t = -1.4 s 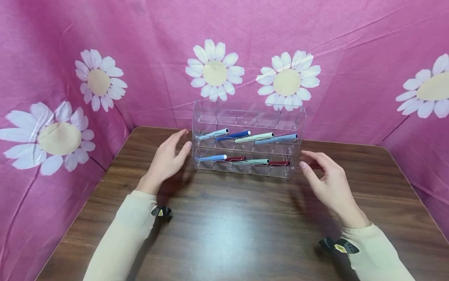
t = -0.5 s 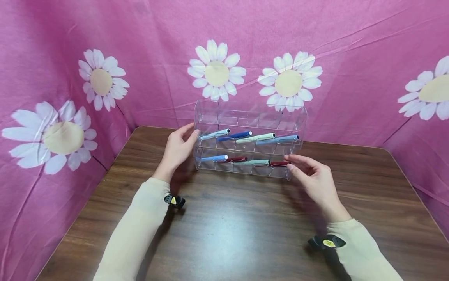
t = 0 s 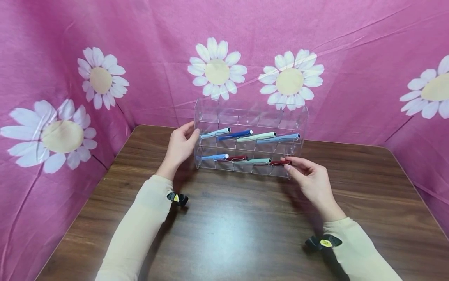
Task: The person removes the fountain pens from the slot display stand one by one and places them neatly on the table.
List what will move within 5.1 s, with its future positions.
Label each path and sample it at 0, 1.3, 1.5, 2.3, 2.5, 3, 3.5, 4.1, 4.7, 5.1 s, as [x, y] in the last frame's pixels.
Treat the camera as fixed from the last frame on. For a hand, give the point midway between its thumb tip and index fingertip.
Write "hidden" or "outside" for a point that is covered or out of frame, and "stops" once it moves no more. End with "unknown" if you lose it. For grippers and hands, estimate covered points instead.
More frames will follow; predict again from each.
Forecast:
dark red fountain pen: [276, 163] [278, 161] [280, 160] [294, 156] [296, 155] [300, 157] [304, 158] [310, 171] [307, 180] [303, 188]
right hand: [291, 163] [300, 159] [304, 157] [319, 149] [321, 148] [325, 148] [329, 148] [323, 151] [312, 158] [307, 164]

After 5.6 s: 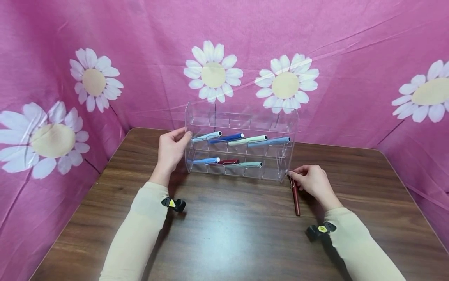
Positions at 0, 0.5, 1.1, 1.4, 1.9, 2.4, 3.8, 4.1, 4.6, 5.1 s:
light blue fountain pen: [269, 142] [269, 142] [269, 142] [269, 142] [269, 142] [269, 142] [272, 140] [277, 138] [288, 134] [293, 138]
right hand: [297, 175] [297, 176] [306, 167] [309, 160] [307, 150] [304, 143] [295, 137] [302, 132] [312, 125] [323, 122]

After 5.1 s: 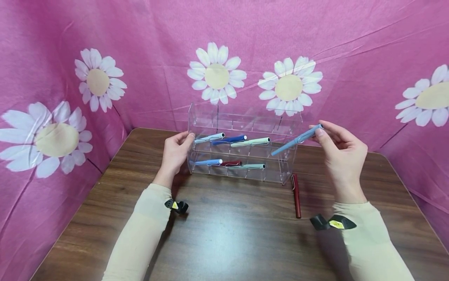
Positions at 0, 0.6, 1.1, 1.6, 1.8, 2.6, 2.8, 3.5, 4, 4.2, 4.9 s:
light blue fountain pen: [297, 140] [304, 155] [309, 166] [312, 177] [311, 180] [308, 191] [308, 193] [305, 196] [303, 195] stops
right hand: [327, 124] [327, 129] [324, 138] [321, 148] [318, 152] [311, 165] [312, 167] [309, 174] [308, 174] [311, 171] [309, 156]

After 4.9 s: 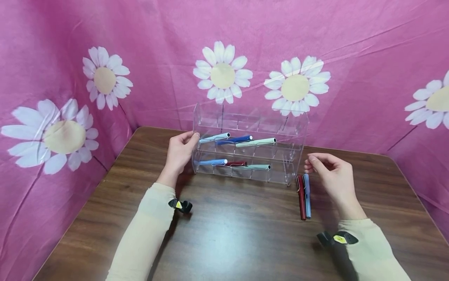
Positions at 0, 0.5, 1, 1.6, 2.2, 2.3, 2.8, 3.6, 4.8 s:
pale mint fountain pen: [256, 143] [256, 143] [256, 143] [256, 143] [256, 142] [257, 142] [261, 140] [279, 135] [301, 152]
right hand: [315, 157] [305, 150] [292, 144] [280, 140] [275, 138] [276, 138] [283, 134] [308, 127] [330, 131]

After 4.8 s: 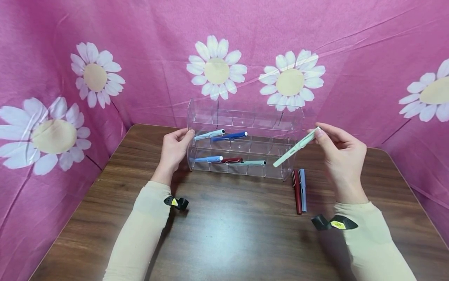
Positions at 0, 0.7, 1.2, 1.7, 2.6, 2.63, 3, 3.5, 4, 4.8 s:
pale mint fountain pen: [296, 148] [306, 164] [312, 176] [314, 188] [310, 192] stops
right hand: [324, 127] [326, 136] [322, 147] [318, 160] [314, 170] [314, 170] [313, 171] [315, 170] [324, 166] [317, 159]

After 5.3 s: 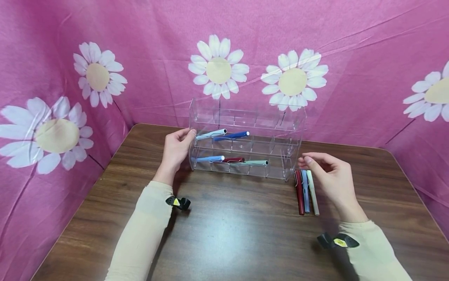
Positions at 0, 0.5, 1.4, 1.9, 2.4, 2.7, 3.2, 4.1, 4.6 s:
sage green fountain pen: [252, 163] [252, 163] [252, 163] [252, 163] [252, 163] [253, 163] [257, 161] [267, 154] [276, 158]
right hand: [311, 157] [294, 158] [273, 162] [269, 163] [269, 162] [270, 160] [278, 155] [292, 145] [300, 142]

